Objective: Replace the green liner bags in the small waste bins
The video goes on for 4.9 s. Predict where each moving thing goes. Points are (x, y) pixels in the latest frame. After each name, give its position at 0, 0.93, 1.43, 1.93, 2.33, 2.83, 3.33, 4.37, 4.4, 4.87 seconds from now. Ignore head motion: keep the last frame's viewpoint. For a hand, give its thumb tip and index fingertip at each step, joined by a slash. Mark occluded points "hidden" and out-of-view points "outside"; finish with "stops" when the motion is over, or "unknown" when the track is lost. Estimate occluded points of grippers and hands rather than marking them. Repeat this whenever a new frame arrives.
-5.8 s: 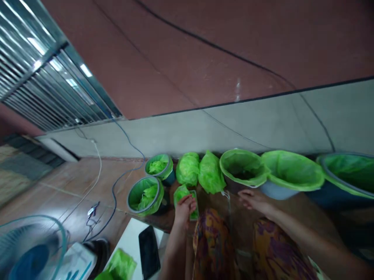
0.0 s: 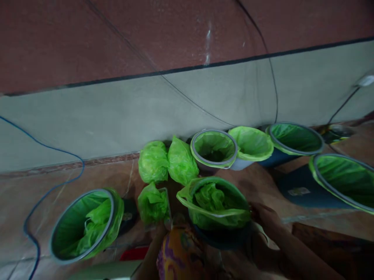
dark blue waste bin: (219, 218) (230, 224) stops
filled green drawstring bag: (215, 204) (217, 206) (218, 208) (220, 210) (224, 215) (220, 211) (224, 211) (242, 218) (242, 218) (292, 241)

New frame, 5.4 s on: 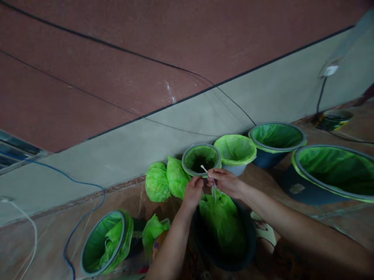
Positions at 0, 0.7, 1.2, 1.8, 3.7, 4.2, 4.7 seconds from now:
filled green drawstring bag: (223, 223) (224, 221) (223, 223) (222, 224) (217, 212) stops
left hand: (202, 178)/(205, 177) (210, 189)/(212, 195) (215, 193)/(217, 201) (208, 196)/(212, 195) (202, 186)/(203, 191) (204, 182)/(204, 188) (207, 183)/(210, 188)
right hand: (206, 173)/(211, 178) (206, 171)/(206, 174) (207, 168)/(206, 168) (215, 194)/(215, 199) unknown

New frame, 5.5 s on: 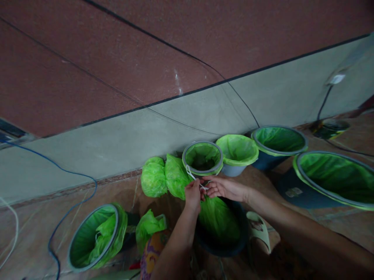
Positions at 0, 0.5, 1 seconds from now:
left hand: (200, 177)/(203, 183) (201, 179)/(203, 186) (205, 189)/(204, 184)
right hand: (209, 182)/(201, 181) (207, 190)/(202, 189) (209, 191)/(209, 189)

